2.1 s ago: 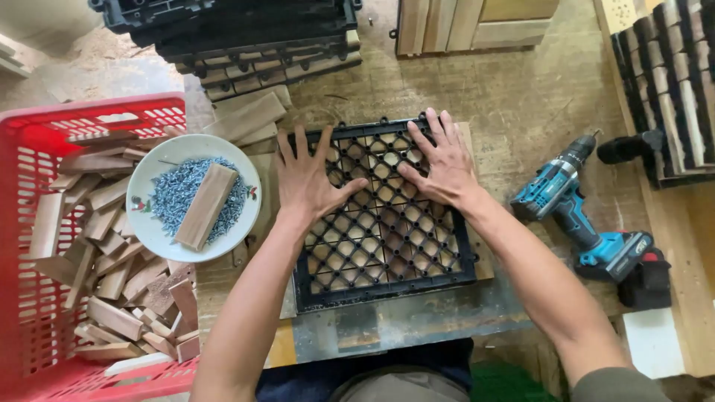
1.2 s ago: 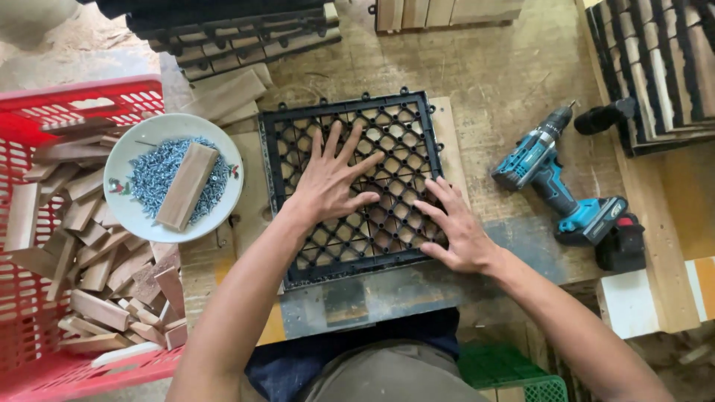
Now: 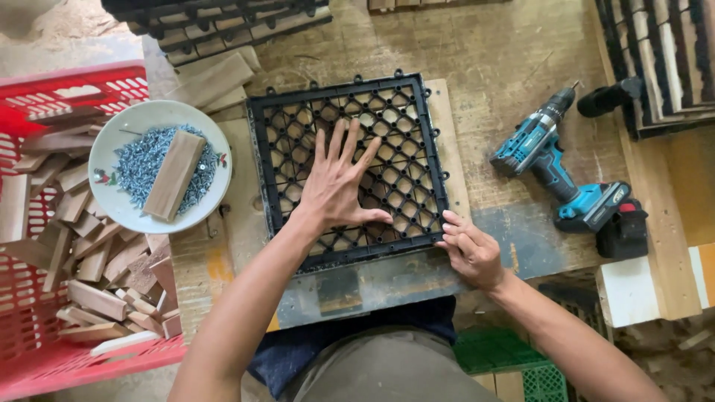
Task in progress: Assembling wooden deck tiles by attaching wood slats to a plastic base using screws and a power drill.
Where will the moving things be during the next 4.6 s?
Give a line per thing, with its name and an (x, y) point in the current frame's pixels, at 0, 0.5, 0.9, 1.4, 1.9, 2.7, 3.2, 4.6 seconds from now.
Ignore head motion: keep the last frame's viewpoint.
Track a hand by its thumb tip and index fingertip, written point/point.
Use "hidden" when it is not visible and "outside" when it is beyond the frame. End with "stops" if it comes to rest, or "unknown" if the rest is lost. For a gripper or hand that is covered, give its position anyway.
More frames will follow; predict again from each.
left hand: (393, 225)/(381, 141) (376, 271)/(374, 186) (309, 274)/(318, 257) (307, 276)/(307, 263) (302, 276)/(304, 264) (326, 238)/(299, 203) (351, 206)/(319, 143) (343, 78)/(278, 81)
right hand: (435, 240)/(441, 238) (433, 241)/(440, 239) (436, 242)/(441, 238) (432, 243)/(438, 240) (392, 255)/(384, 215) (367, 274)/(343, 234) (363, 138)/(369, 90) (364, 119)/(388, 70)

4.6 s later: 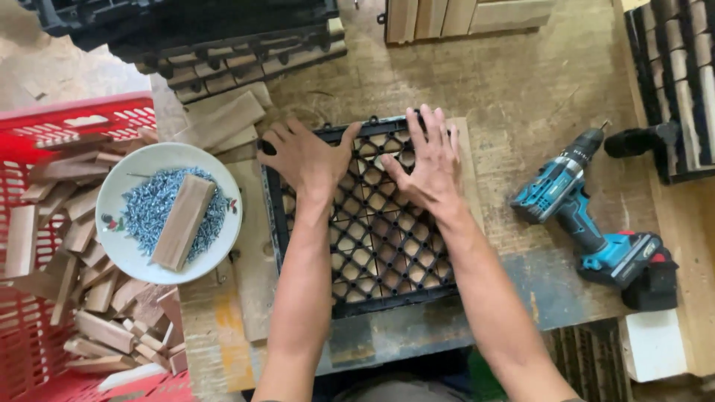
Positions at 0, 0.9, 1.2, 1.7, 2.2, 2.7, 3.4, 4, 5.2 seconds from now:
left hand: (360, 123)/(292, 123) (270, 146)/(267, 145) (270, 143)/(266, 143) (276, 148)/(270, 146) (276, 140)/(278, 141) (277, 141)/(282, 146) (295, 127)/(294, 136) (302, 135)/(294, 134) (295, 163)/(252, 145)
right hand: (380, 163)/(406, 113) (375, 148)/(402, 117) (367, 130)/(393, 119) (307, 141)/(313, 140) (304, 142)/(310, 142) (308, 143)/(313, 144) (307, 139)/(316, 144) (307, 138)/(310, 139) (382, 155)/(397, 123)

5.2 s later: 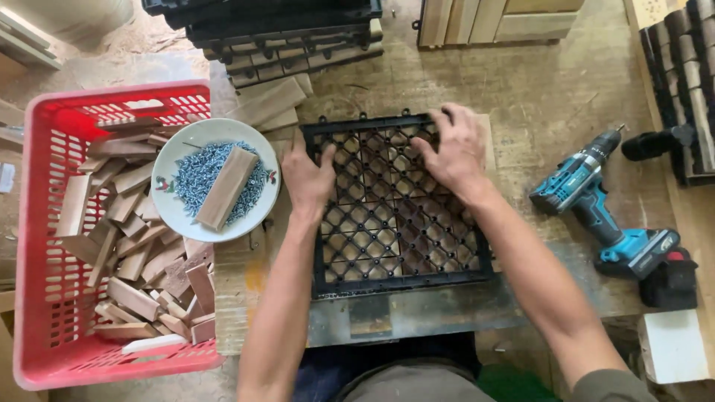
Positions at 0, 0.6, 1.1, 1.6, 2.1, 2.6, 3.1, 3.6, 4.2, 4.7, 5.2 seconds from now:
blue cordless drill: (589, 201) (589, 201) (589, 201) (589, 201) (589, 201) (589, 201) (599, 199) (586, 195) (398, 122) stops
left hand: (334, 144)/(297, 125) (306, 133)/(302, 139) (374, 122)/(363, 119) (373, 131)/(365, 132) (374, 117)/(363, 117) (405, 135)/(399, 105) (437, 171)/(401, 105) (437, 173)/(402, 111) (324, 120)/(296, 99) (230, 166)/(227, 170) (223, 172)/(222, 169)
right hand: (413, 144)/(429, 114) (466, 125)/(471, 115) (465, 125)/(470, 119) (467, 123)/(469, 122) (466, 121)/(468, 118) (470, 121)/(471, 117) (558, 187)/(595, 138) (555, 203)/(600, 149) (400, 101)/(384, 73) (393, 99)/(387, 78) (390, 99)/(388, 80)

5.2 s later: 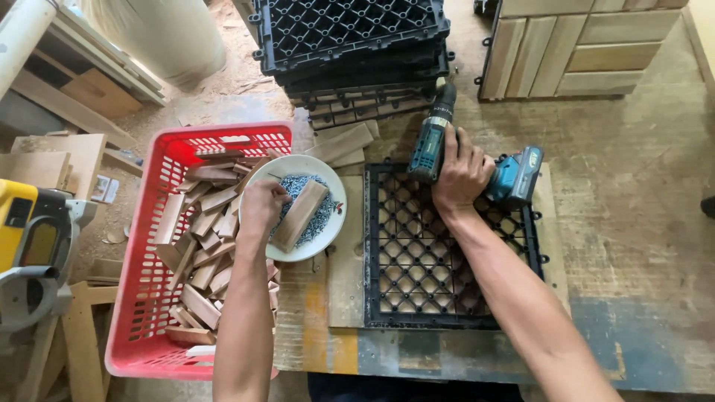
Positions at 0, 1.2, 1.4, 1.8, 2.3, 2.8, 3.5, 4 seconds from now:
blue cordless drill: (458, 159) (456, 162) (459, 162) (473, 164) (563, 141) (582, 179) (612, 151) (623, 131)
small metal screw: hidden hidden hidden hidden (451, 151) (456, 149) (468, 152) (507, 156)
left hand: (291, 197)/(291, 194) (291, 188)/(293, 189) (303, 171)/(304, 171) (411, 129)/(405, 127) (449, 144)/(448, 140) (446, 144)/(453, 147) (467, 154)/(474, 138) (517, 203)/(483, 155)
right hand: (451, 141)/(450, 124) (439, 143)/(448, 128) (447, 143)/(450, 126) (451, 167)/(480, 146) (526, 147)/(551, 133) (541, 184)/(552, 197) (573, 168)/(576, 150) (592, 155)/(591, 134)

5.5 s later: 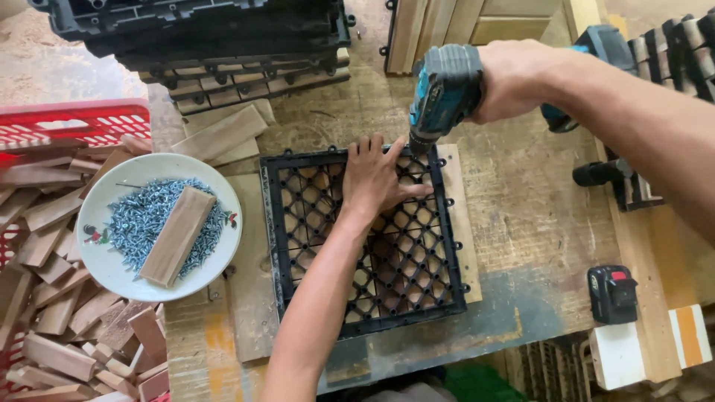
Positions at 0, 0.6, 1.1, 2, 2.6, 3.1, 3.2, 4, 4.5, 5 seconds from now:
blue cordless drill: (475, 89) (494, 96) (494, 101) (556, 176) (493, 228) (493, 245) (489, 244) (447, 258) (399, 261) (405, 263)
small metal screw: hidden hidden hidden hidden hidden hidden hidden (190, 195) (260, 199) (273, 199)
left hand: (432, 194)/(399, 139) (432, 193)/(398, 141) (431, 194)/(400, 142) (347, 143)/(311, 107) (164, 208)/(163, 200) (151, 206)/(138, 211) (120, 209)/(133, 211) (189, 201)/(189, 183) (250, 195)/(261, 198) (262, 190)/(275, 198)
right hand: (472, 117)/(464, 96) (491, 127)/(486, 113) (493, 125)/(495, 112) (516, 187)/(538, 142) (455, 236)/(460, 218) (460, 254)/(467, 226) (458, 257)/(474, 223) (426, 268)/(438, 227) (363, 286)/(375, 265) (375, 274)/(379, 262)

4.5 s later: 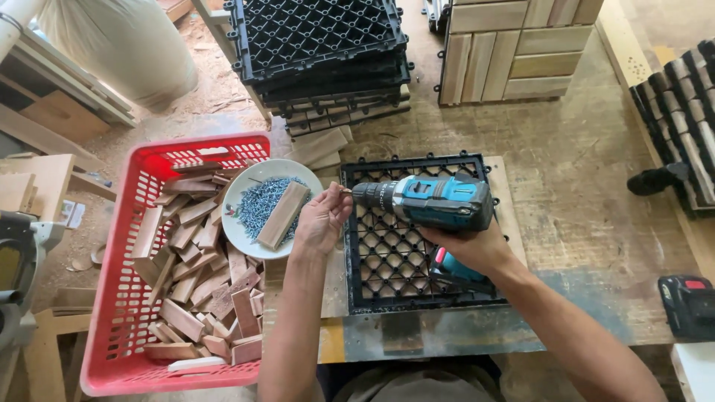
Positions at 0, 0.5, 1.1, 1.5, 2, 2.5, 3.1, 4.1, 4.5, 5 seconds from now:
blue cordless drill: (442, 213) (448, 216) (467, 205) (432, 159) (406, 142) (384, 144) (383, 146) (607, 341) (573, 335) (569, 340)
small metal screw: (341, 189) (350, 189) (358, 181) hidden hidden hidden hidden hidden hidden hidden
small metal screw: hidden hidden hidden hidden hidden hidden hidden hidden (260, 203) (430, 263)
left hand: (334, 184)/(341, 189) (343, 181)/(351, 189) (375, 196)/(383, 206) (438, 242)/(402, 194) (438, 247)/(405, 197) (438, 249)/(406, 197) (438, 248)/(405, 196) (251, 210)/(263, 203) (261, 202)/(257, 199) (420, 249)/(425, 258)
right hand: (415, 230)/(425, 218) (424, 224)/(428, 217) (436, 217)/(451, 225) (412, 185)/(425, 165) (394, 163)/(403, 157) (384, 164)/(391, 156) (387, 173)/(385, 153) (571, 338)/(582, 318) (543, 338)/(552, 312) (547, 347)/(550, 307)

